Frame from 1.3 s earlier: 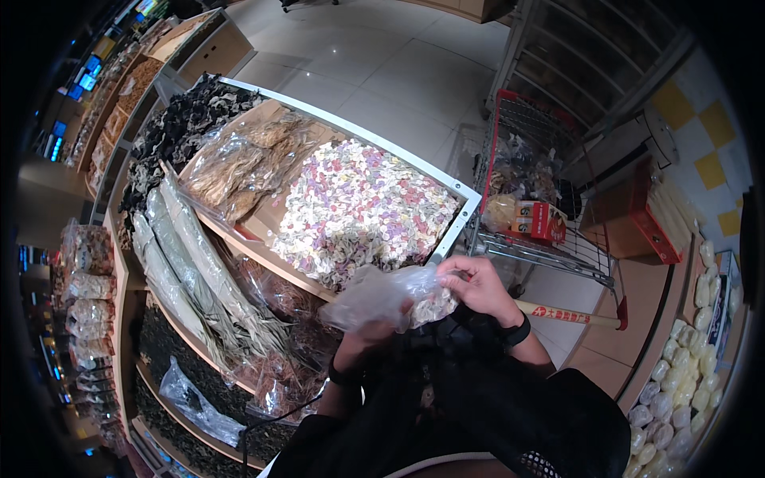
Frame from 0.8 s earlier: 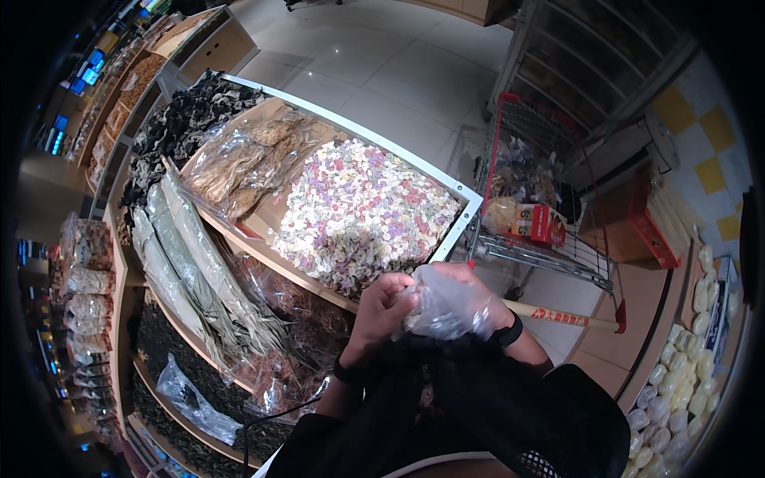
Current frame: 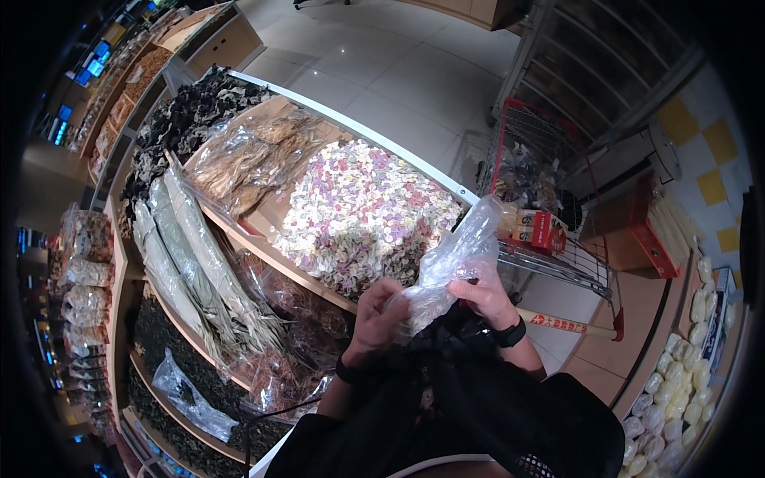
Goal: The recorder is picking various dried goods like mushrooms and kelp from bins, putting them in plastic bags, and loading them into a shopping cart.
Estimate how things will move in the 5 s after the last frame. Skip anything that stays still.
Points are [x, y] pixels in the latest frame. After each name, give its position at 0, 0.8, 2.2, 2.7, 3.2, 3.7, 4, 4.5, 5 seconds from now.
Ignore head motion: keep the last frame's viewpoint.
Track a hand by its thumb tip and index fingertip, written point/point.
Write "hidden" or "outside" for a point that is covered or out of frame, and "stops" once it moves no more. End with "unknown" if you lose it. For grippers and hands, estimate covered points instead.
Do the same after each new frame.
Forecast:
clear plastic bag of colorful dried pasta: [440, 281] [412, 282] [375, 274] [391, 283] [366, 260] [380, 258] [379, 258] [366, 249] [354, 246]
left hand: [405, 299]/[406, 297] [423, 300]/[425, 283] [395, 286]/[416, 286] [364, 256]/[399, 257] [337, 272]/[352, 260] [352, 244]/[342, 236] [331, 237]/[331, 239] [289, 235]/[286, 239] [259, 243]/[252, 234]
right hand: [446, 285]/[440, 270] [442, 288]/[445, 282] [432, 270]/[428, 226] [426, 262]/[416, 251] [414, 236]/[409, 216] [416, 212]/[424, 194] [416, 198]/[411, 201] [424, 173]/[418, 174] [433, 161]/[424, 170]

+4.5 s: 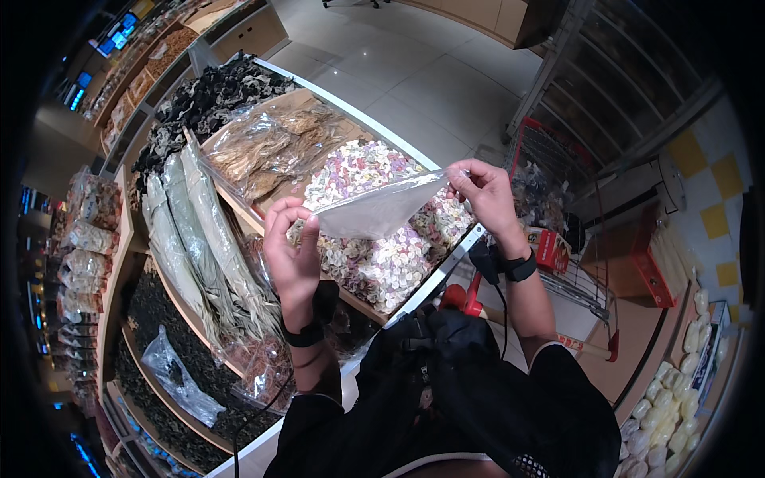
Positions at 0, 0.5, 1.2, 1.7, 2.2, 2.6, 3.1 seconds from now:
clear plastic bag of colorful dried pasta: [388, 237] [382, 228] [337, 232] [337, 243] [331, 252] [327, 255] [333, 245]
left hand: [315, 213]/[310, 218] [288, 214]/[281, 206] [294, 247]/[293, 244] [302, 245]/[284, 239] [317, 260]/[281, 242] [320, 271]/[286, 248] [362, 261]/[356, 242]
right hand: [450, 171]/[444, 171] [464, 158]/[455, 165] [393, 210]/[392, 180] [385, 227]/[376, 205] [346, 203]/[344, 201] [334, 238]/[336, 227] [385, 271]/[373, 259]

